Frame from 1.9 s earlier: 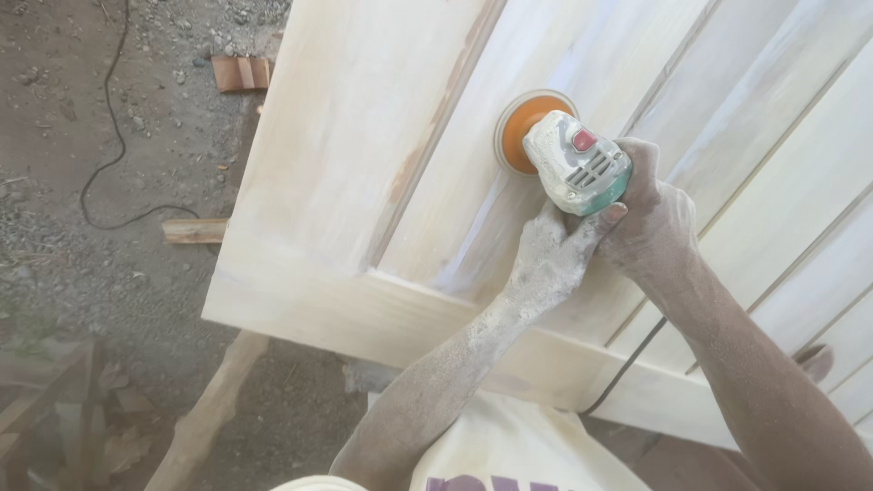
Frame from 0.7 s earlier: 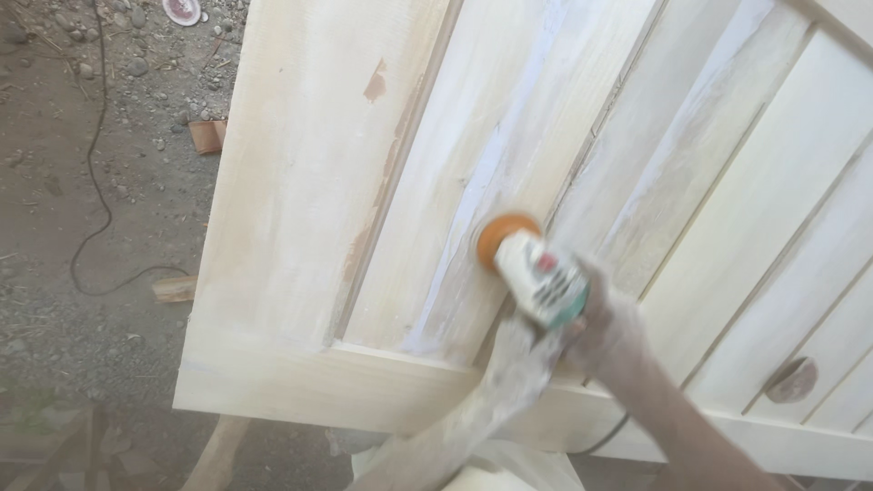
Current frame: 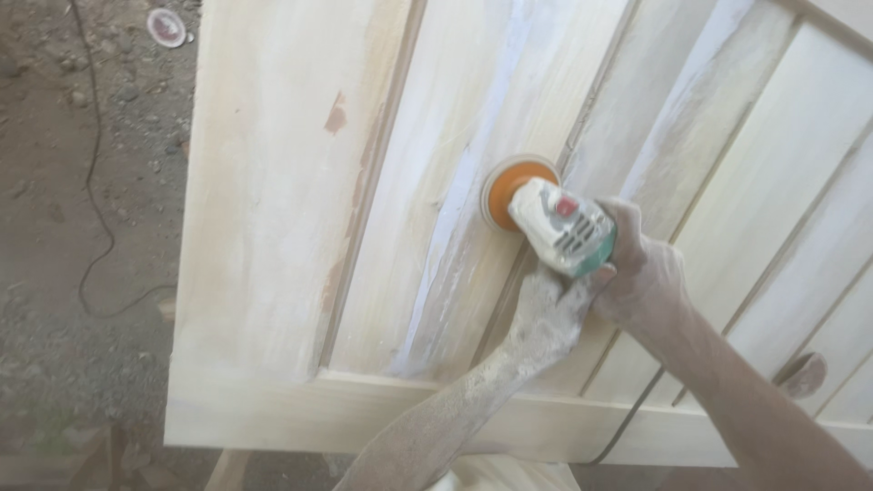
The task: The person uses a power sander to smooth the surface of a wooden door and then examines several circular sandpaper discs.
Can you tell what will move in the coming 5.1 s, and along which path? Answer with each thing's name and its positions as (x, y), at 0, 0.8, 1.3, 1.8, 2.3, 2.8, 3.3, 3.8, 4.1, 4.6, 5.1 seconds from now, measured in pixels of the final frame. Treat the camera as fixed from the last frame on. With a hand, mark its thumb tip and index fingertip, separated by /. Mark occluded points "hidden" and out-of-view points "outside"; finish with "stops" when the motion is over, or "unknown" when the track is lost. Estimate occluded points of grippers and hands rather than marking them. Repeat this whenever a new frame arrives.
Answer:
green power sander with orange disc: (572, 235) (693, 15) (549, 280) (615, 129) (625, 145) (687, 5) (595, 195) (498, 390) (516, 356) (504, 406) (441, 397)
left hand: (594, 280)/(600, 252) (725, 59)/(658, 64) (586, 319)/(571, 295) (642, 193)/(633, 146) (673, 186)/(622, 159) (730, 45)/(648, 59) (632, 243)/(595, 205) (533, 425)/(526, 391) (550, 391)/(542, 366) (534, 447)/(524, 410) (474, 444)/(469, 398)
right hand: (562, 259)/(600, 211) (643, 81)/outside (550, 308)/(584, 251) (641, 165)/(668, 118) (619, 181)/(663, 132) (643, 71)/(734, 5) (586, 231)/(638, 183) (504, 421)/(525, 366) (523, 376)/(548, 325) (502, 434)/(528, 382) (452, 422)/(473, 375)

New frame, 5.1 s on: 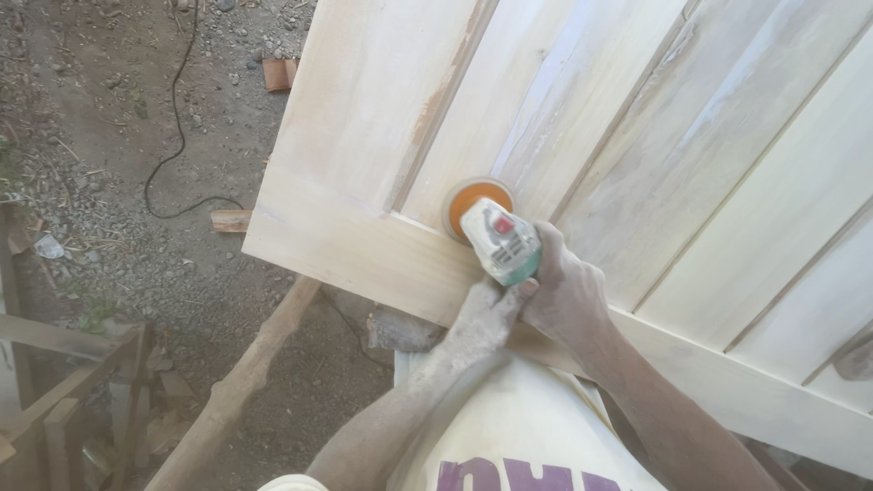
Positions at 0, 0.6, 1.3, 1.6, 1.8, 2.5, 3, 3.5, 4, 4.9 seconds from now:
green power sander with orange disc: (506, 247) (513, 250) (493, 228) (503, 218) (476, 219) (499, 178) (552, 253) (544, 241) (534, 237) (578, 190)
left hand: (538, 281)/(530, 262) (537, 287)/(527, 261) (516, 266)/(512, 245) (524, 261)/(517, 250) (503, 256)/(503, 232) (522, 235)/(512, 224) (580, 290)/(557, 264) (564, 278)/(549, 261) (557, 275)/(542, 255) (591, 238)/(575, 220)
right hand: (513, 273)/(542, 231) (514, 279)/(543, 236) (498, 254)/(522, 209) (499, 248)/(529, 201) (488, 243)/(513, 205) (500, 216)/(526, 177) (553, 275)/(585, 236) (537, 264)/(570, 227) (523, 267)/(557, 223) (579, 223)/(612, 193)

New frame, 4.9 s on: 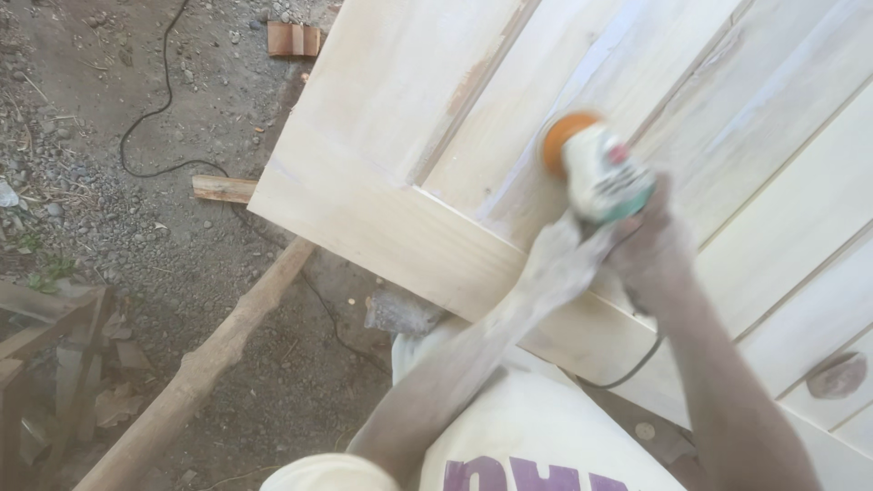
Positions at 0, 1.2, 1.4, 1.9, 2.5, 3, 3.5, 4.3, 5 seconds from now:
green power sander with orange disc: (610, 181) (555, 243) (529, 229) (586, 272) (649, 187) (575, 253) (773, 25) (639, 171) (841, 294)
left hand: (623, 229)/(600, 213) (581, 282)/(560, 256) (554, 270)/(542, 247) (613, 315)/(587, 283) (683, 232)/(644, 213) (616, 285)/(598, 258) (565, 298)/(584, 242) (559, 201)/(542, 113) (634, 230)/(634, 149)
right hand: (606, 215)/(641, 189) (552, 270)/(590, 230) (530, 266)/(563, 220) (578, 303)/(616, 259) (636, 217)/(687, 182) (586, 270)/(615, 230) (733, 94)/(816, 37) (631, 208)/(681, 154) outside/(857, 243)

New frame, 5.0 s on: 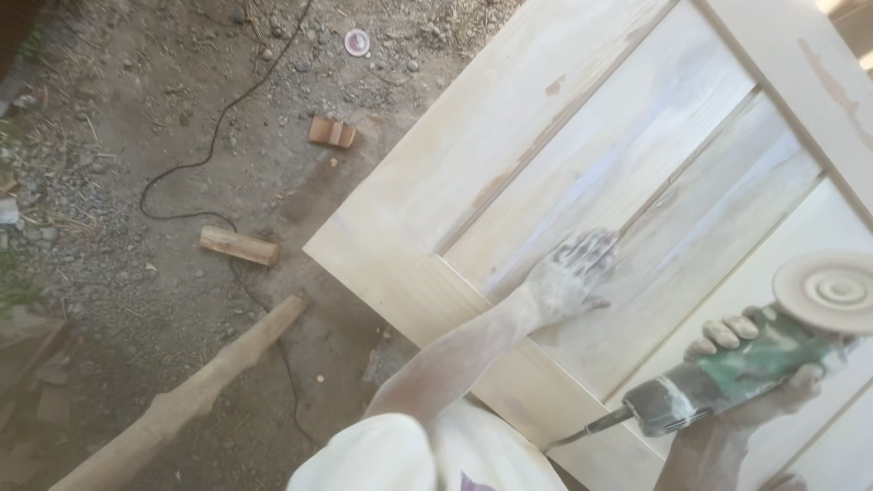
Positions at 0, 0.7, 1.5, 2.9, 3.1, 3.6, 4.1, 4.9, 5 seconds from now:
green power sander with orange disc: (750, 361) (630, 387) (462, 280) (563, 148) (619, 89) outside (484, 170) (524, 75) (563, 40)
left hand: (607, 305)/(610, 244) (507, 371)/(499, 327) (475, 316)/(477, 289) (587, 170)/(571, 158) (645, 103)/(630, 106) (740, 6)/(693, 49) (502, 184)/(499, 183) (468, 190)/(453, 153) (454, 196)/(440, 151)
right hand: (818, 374)/(758, 327) (672, 395)/(633, 340) (452, 326)/(485, 253) (556, 171)/(590, 119) (594, 124)/(642, 73) (692, 14)/outside (491, 213)/(521, 153) (517, 117)/(549, 55) (537, 81)/(581, 17)

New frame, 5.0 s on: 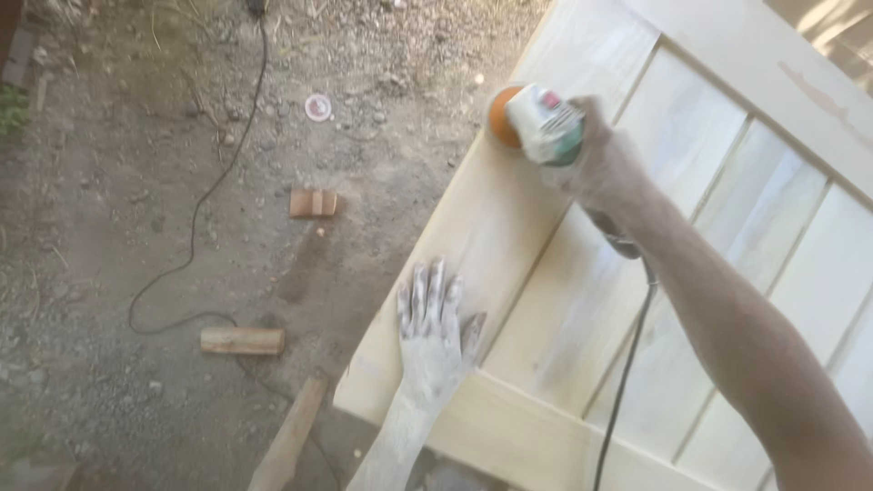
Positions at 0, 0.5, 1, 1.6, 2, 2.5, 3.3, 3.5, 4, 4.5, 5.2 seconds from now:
green power sander with orange disc: (554, 132) (627, 41) (473, 391) outside outside outside outside (492, 490) outside outside outside
left hand: (482, 316)/(457, 277) (472, 301)/(444, 263) (489, 372)/(456, 310) outside outside outside outside/(514, 488) outside/(494, 471) outside outside outside
right hand: (537, 178)/(566, 105) (610, 71)/(639, 28) (477, 363)/(488, 318) outside outside outside outside outside/(518, 471) outside outside outside

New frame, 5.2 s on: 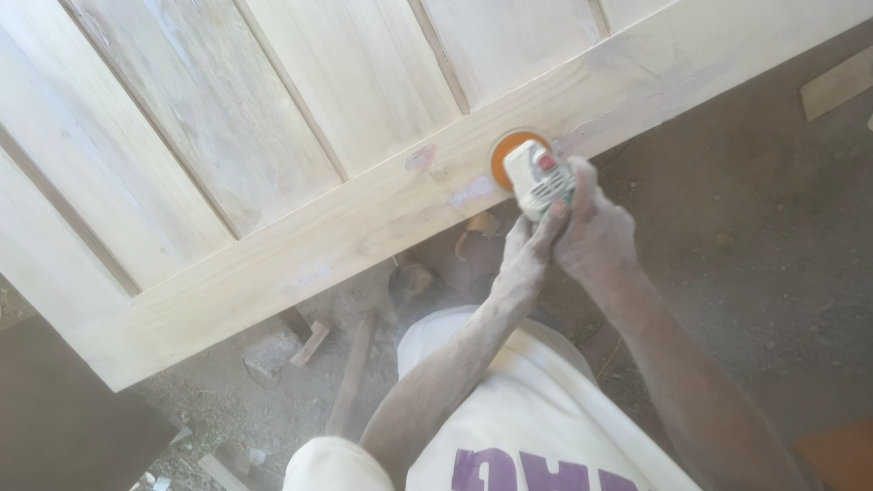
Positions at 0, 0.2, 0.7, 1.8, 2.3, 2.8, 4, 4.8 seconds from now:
green power sander with orange disc: (542, 183) (470, 210) (534, 198) (403, 194) (595, 155) (668, 112) (765, 62) (770, 79)
left hand: (556, 210)/(551, 197) (484, 235)/(495, 224) (554, 222)/(552, 209) (415, 218)/(433, 204) (616, 171)/(594, 177) (689, 137)/(667, 145) (806, 74)/(754, 96) (818, 93)/(765, 107)
right hand: (543, 205)/(571, 167) (484, 232)/(502, 186) (541, 217)/(565, 179) (409, 218)/(433, 169) (585, 174)/(629, 140) (655, 148)/(704, 110) (746, 94)/(805, 52) (757, 100)/(813, 61)

